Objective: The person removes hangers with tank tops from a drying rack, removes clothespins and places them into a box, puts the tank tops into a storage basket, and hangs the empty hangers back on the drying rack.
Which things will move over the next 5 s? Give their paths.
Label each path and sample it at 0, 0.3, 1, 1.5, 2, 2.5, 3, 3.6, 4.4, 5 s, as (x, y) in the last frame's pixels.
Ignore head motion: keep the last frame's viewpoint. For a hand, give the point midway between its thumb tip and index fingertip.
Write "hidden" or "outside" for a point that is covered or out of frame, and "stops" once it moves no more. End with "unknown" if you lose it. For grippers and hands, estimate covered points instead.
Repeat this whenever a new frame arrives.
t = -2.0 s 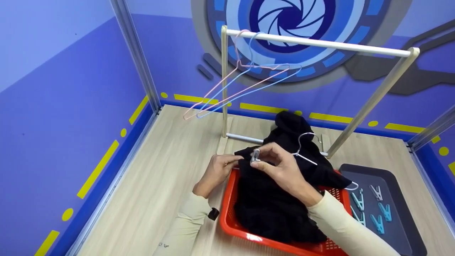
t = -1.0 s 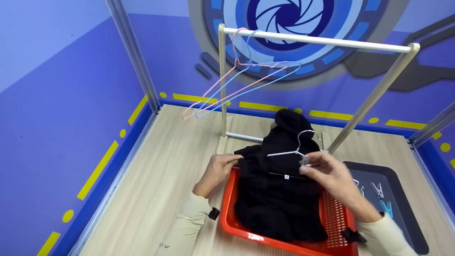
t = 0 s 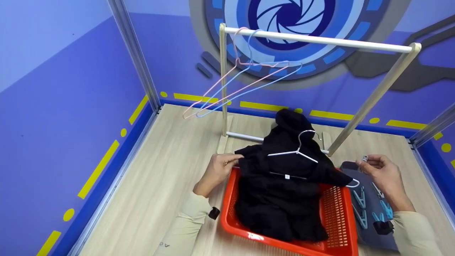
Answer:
gray clothespin: (365, 159) (363, 168) (357, 173) (355, 178) (355, 179) (355, 180) (353, 183) stops
right hand: (363, 162) (362, 170) (359, 177) (358, 180) (358, 185) (358, 185) (354, 174) (350, 161) (323, 169) (324, 170)

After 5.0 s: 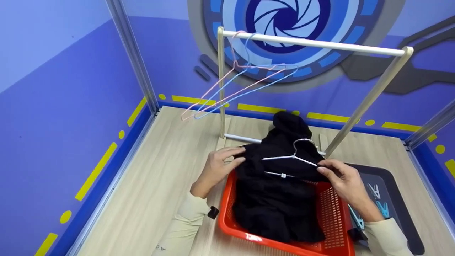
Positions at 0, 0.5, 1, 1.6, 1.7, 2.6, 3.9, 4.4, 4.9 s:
white wire hanger: (293, 159) (294, 160) (312, 157) (324, 152) (325, 151) (330, 147) (308, 154) (296, 158) (288, 161)
left hand: (245, 157) (246, 162) (236, 155) (233, 156) unknown
right hand: (320, 171) (322, 171) (338, 171) (351, 165) (352, 164) (358, 160) (339, 167) (325, 169) (319, 170)

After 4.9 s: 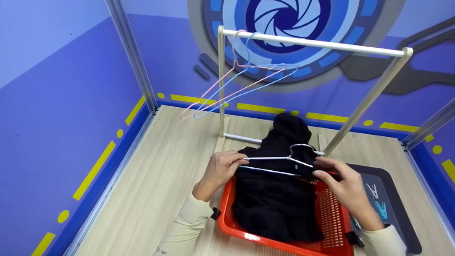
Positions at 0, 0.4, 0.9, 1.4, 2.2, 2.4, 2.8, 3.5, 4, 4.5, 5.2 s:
white wire hanger: (288, 161) (285, 158) (279, 158) (272, 155) (255, 140) (252, 134) (242, 127) (241, 135) stops
left hand: (250, 163) (248, 161) (243, 161) (237, 160) (223, 158) (223, 158) (223, 162) (225, 169) stops
right hand: (319, 169) (325, 174) (341, 173) (360, 173) (359, 180) (350, 185) (329, 199) (318, 197) (307, 166) (298, 165) (317, 151)

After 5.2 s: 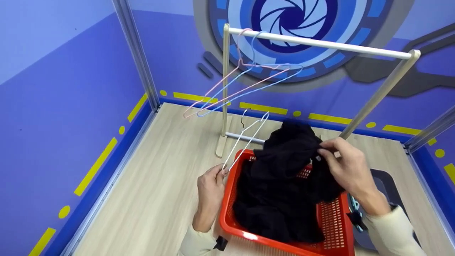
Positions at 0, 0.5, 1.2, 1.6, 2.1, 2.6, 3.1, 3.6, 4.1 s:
black tank top: (295, 156) (284, 168) (280, 170) (280, 171) (283, 166) (280, 173) (283, 171) (281, 178) (277, 185)
right hand: (320, 152) (280, 206) (285, 160) (285, 163) (302, 148) (295, 177) (270, 199) (278, 158) (284, 161)

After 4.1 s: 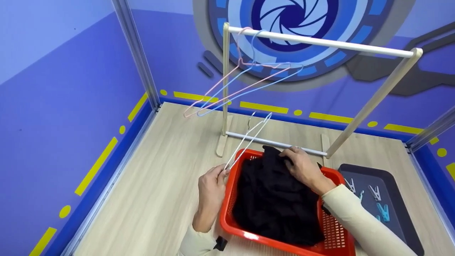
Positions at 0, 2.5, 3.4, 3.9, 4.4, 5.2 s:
white wire hanger: (248, 137) hidden hidden (249, 137) (247, 136) (257, 106)
right hand: (284, 161) (278, 168) (317, 168) (338, 183) (345, 195) (348, 201)

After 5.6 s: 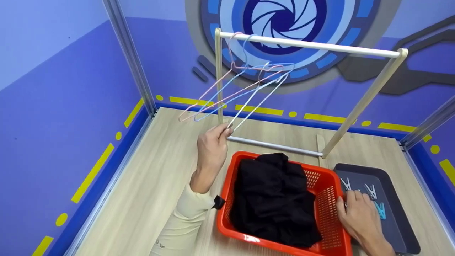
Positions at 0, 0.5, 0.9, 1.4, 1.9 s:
white wire hanger: (259, 93) (263, 79) (263, 70) (262, 71) hidden
left hand: (234, 131) (237, 116) (239, 104) (238, 102) unknown

